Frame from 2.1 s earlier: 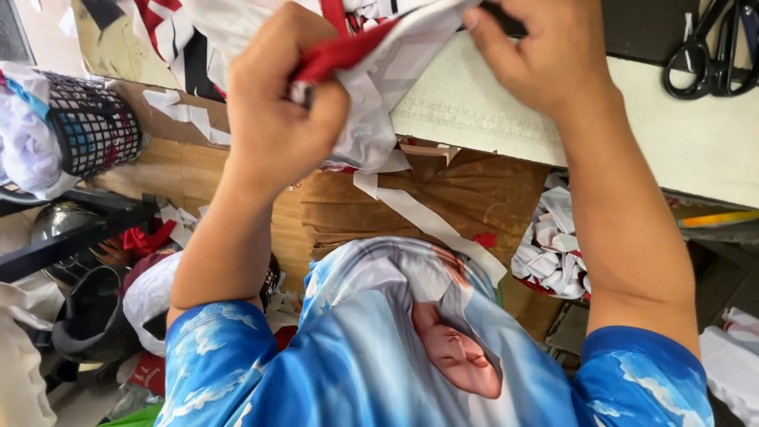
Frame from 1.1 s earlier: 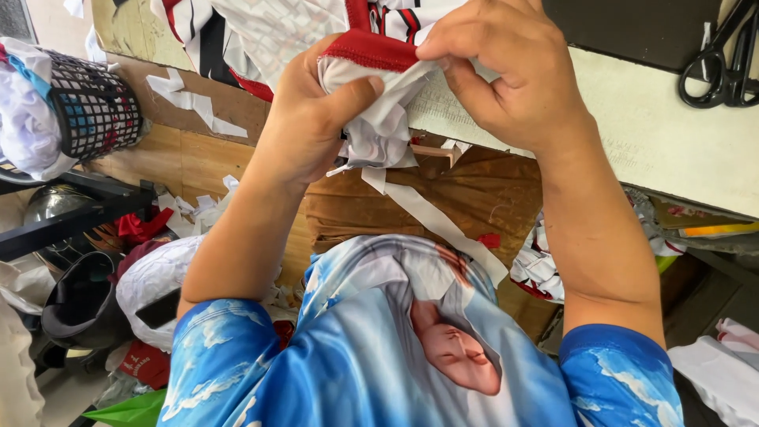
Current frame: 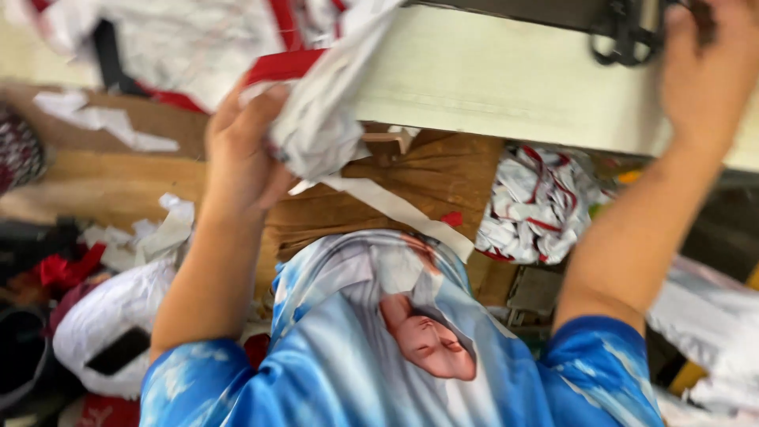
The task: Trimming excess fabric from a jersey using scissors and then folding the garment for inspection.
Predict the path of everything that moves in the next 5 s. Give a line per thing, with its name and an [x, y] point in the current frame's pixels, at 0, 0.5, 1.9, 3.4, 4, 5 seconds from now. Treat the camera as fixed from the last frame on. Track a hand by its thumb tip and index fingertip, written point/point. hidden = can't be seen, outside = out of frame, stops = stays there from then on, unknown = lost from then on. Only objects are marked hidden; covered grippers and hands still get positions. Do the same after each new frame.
white, red and black jersey: [243, 53] [246, 83] [265, 56] [281, 37] [218, 15] outside
blue thread snips: hidden hidden [569, 107] hidden [705, 56] [705, 56]
left hand: [284, 91]/[291, 93] [293, 93]/[294, 89] [353, 65]/[388, 60] [267, 36]/[258, 4] [299, 64]/[288, 60] [315, 68]/[364, 31]
right hand: [684, 14]/[688, 5] [685, 41]/[689, 11] [561, 120]/[545, 87] unknown

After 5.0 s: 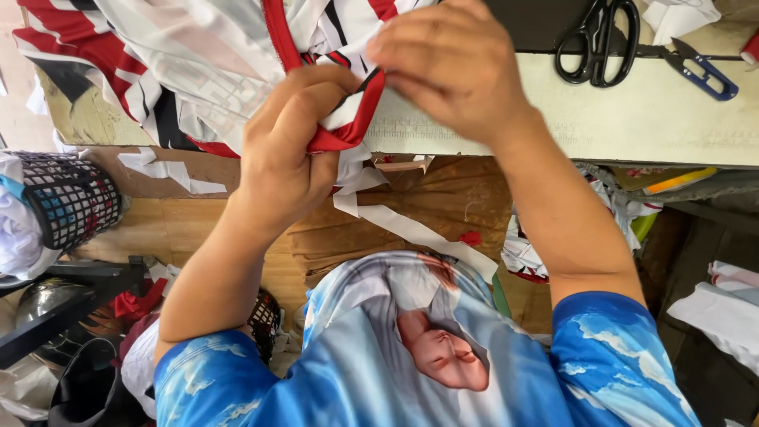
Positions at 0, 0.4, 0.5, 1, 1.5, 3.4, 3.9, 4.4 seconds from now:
white, red and black jersey: [237, 65] [269, 52] [271, 54] [261, 59] [263, 61] [276, 85] [288, 55] [286, 60]
left hand: [309, 124]/[341, 94] [340, 124]/[355, 119] [342, 125]/[358, 118] [348, 153]/[370, 125] [363, 139]/[380, 138] [443, 55]/[449, 11] unknown

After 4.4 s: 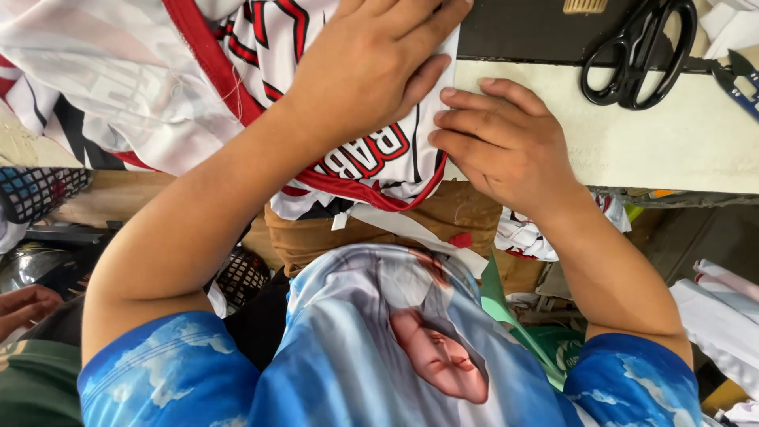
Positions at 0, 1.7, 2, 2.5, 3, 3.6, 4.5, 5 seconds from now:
white, red and black jersey: [231, 83] [222, 89] [235, 117] [217, 121] [217, 100] [226, 96] [215, 46] [225, 99]
right hand: [436, 136]/[433, 145] [450, 32]/[437, 41] [440, 48]/[435, 51] [469, 150]/[443, 153] [444, 158]/[447, 157] [452, 162]/[454, 164] [443, 95]/[451, 96] [446, 140]/[429, 103]

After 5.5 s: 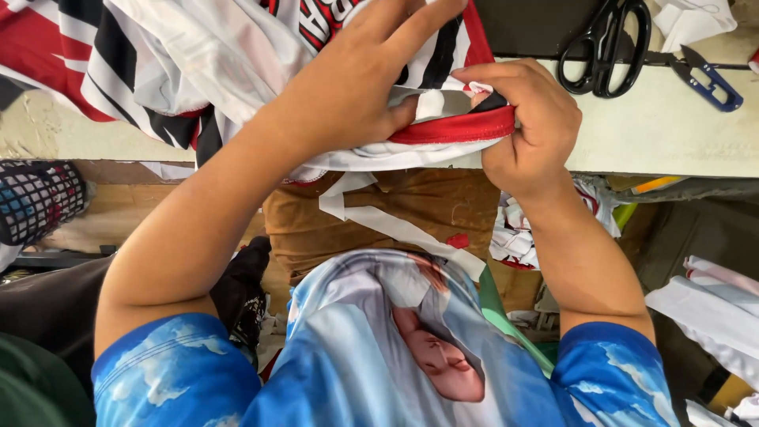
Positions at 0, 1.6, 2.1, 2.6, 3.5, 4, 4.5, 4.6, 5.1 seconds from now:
white, red and black jersey: [249, 71] [247, 59] [247, 46] [244, 43] [253, 58] [244, 59] [252, 59] [254, 57] [243, 13]
left hand: [413, 100]/[459, 1] [419, 30]/outside unknown
right hand: [491, 91]/[465, 79] [456, 70]/[440, 55] [474, 50]/[448, 36] [457, 23]/[448, 23] [480, 35]/[476, 15] [460, 69]/[455, 61] [479, 67]/[456, 64] [477, 65]/[457, 66] [475, 61]/[451, 59]

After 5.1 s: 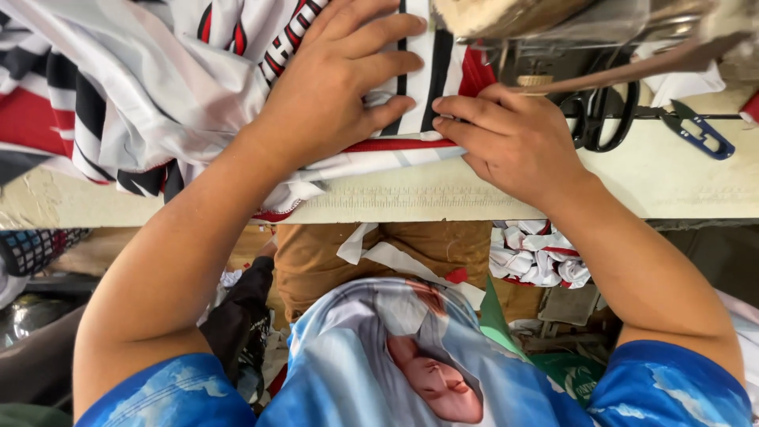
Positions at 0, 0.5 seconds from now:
white, red and black jersey: [231, 95] [214, 93]
right hand: [462, 122]/[438, 122] [464, 101]/[443, 89]

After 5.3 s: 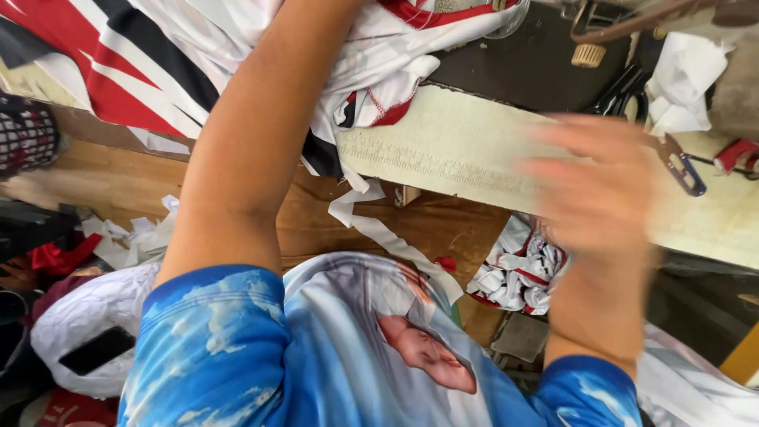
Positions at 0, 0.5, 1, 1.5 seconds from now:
white, red and black jersey: hidden [333, 81] [414, 116] [412, 115]
right hand: [611, 172]/[585, 149] [474, 183]/[459, 174] [539, 130]/[545, 91] [506, 88]/[536, 35]

